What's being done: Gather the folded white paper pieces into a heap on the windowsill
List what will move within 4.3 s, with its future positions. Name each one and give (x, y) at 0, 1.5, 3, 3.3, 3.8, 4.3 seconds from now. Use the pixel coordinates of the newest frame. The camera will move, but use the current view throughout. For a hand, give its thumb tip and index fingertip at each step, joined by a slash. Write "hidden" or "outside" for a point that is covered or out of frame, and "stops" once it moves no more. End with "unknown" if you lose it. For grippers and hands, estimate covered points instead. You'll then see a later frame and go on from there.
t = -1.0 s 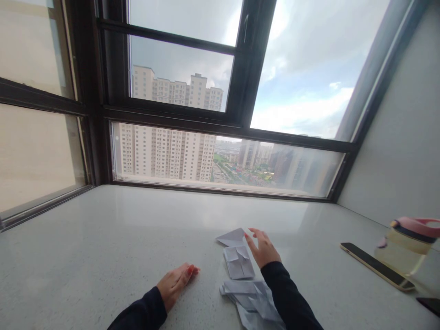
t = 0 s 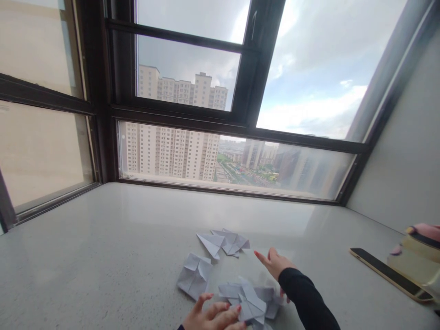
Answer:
square folded paper: (195, 275) (173, 263) (183, 261) (189, 266) (186, 268) hidden
pointed folded paper with flaps: (247, 301) (215, 308) stops
large triangular folded paper: hidden (217, 260) (205, 265) (217, 253) (202, 276) (202, 269)
left hand: outside/(243, 325) (196, 288)/(203, 264) (191, 275)/(192, 252) (186, 271)/(187, 244) (182, 265)/(185, 245) (188, 270)/(194, 244)
right hand: (257, 252)/(264, 258) (215, 268)/(217, 249) (209, 279)/(201, 258) (224, 261)/(217, 247) (197, 309)/(204, 255) (207, 290)/(202, 253)

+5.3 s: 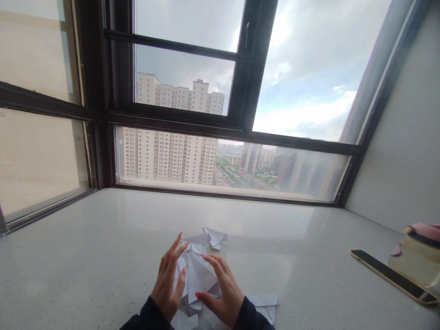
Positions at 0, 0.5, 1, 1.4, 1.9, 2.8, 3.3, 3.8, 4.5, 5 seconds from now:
large triangular folded paper: (200, 278) (198, 278) (197, 277) (200, 280) (201, 282) (207, 267) (201, 281) (200, 282) (198, 283) (202, 291)
left hand: (182, 270)/(187, 247) (185, 274)/(192, 255) (188, 284)/(194, 265) (184, 285)/(192, 259) (186, 283)/(198, 267) (183, 276)/(190, 260) (186, 273)/(189, 255) (198, 290)/(197, 263) (192, 287)/(195, 264) (186, 286)/(199, 270)
right hand: (199, 301)/(202, 259) (196, 317)/(193, 273) (209, 285)/(200, 273) (220, 287)/(204, 277) (217, 287)/(201, 280) (216, 269)/(215, 251) (216, 270)/(213, 267) (214, 277)/(211, 276) (214, 279)/(208, 278) (206, 288)/(205, 277)

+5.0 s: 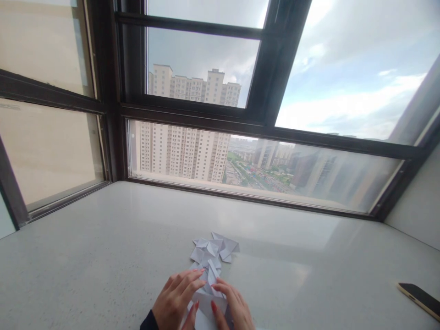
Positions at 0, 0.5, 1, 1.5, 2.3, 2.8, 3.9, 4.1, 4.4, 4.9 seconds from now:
long folded paper: outside outside outside outside (221, 281) (225, 286) (233, 307) (237, 325) (237, 325) hidden
angular folded paper: (226, 246) (226, 246) (226, 246) (226, 246) (226, 246) (217, 247) (219, 249) (218, 268) stops
large triangular folded paper: (209, 309) (207, 309) (208, 320) (208, 321) (199, 319) (202, 323) (196, 302) (198, 319) stops
left hand: (191, 301)/(206, 286) (197, 307)/(213, 293) (200, 304)/(203, 279) (203, 310)/(204, 277) (188, 288)/(197, 273) (199, 302)/(205, 282) (193, 286)/(197, 268) (185, 275)/(186, 255) (196, 291)/(200, 271) (191, 295)/(200, 277)
right hand: (213, 306)/(213, 290) (217, 303)/(216, 291) (230, 288)/(227, 278) outside/(256, 324) (218, 297)/(221, 277) (217, 256)/(216, 242) (233, 256)/(234, 244) (230, 274)/(232, 255) outside/(231, 309) outside/(218, 314)

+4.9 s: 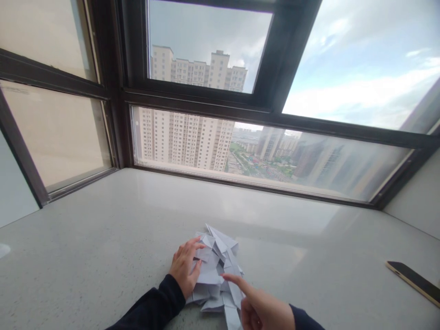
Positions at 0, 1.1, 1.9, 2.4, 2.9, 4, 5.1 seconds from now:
pointed folded paper with flaps: (232, 310) (251, 268) (233, 249) (233, 259) (228, 261) hidden hidden
left hand: (197, 264)/(205, 251) (206, 277)/(213, 257) (202, 276)/(210, 257) (197, 256)/(201, 238) (204, 267)/(209, 250) (223, 302)/(224, 299) (208, 274)/(207, 260)
right hand: outside/(222, 280) (248, 250)/(249, 233) (243, 247)/(238, 245) (232, 274)/(227, 246) (224, 277)/(229, 244) (229, 266)/(222, 251) (224, 270)/(221, 252)

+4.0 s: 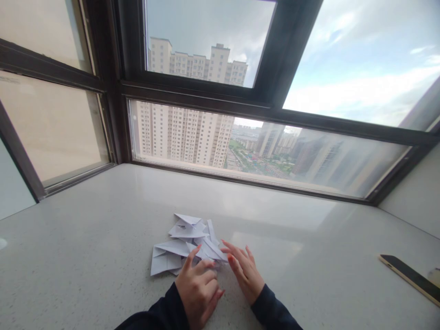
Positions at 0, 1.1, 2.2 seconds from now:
left hand: (221, 293)/(222, 290) (207, 267)/(205, 253) (198, 253)/(194, 240)
right hand: (228, 259)/(221, 245) (222, 263)/(220, 246) (222, 267)/(221, 247)

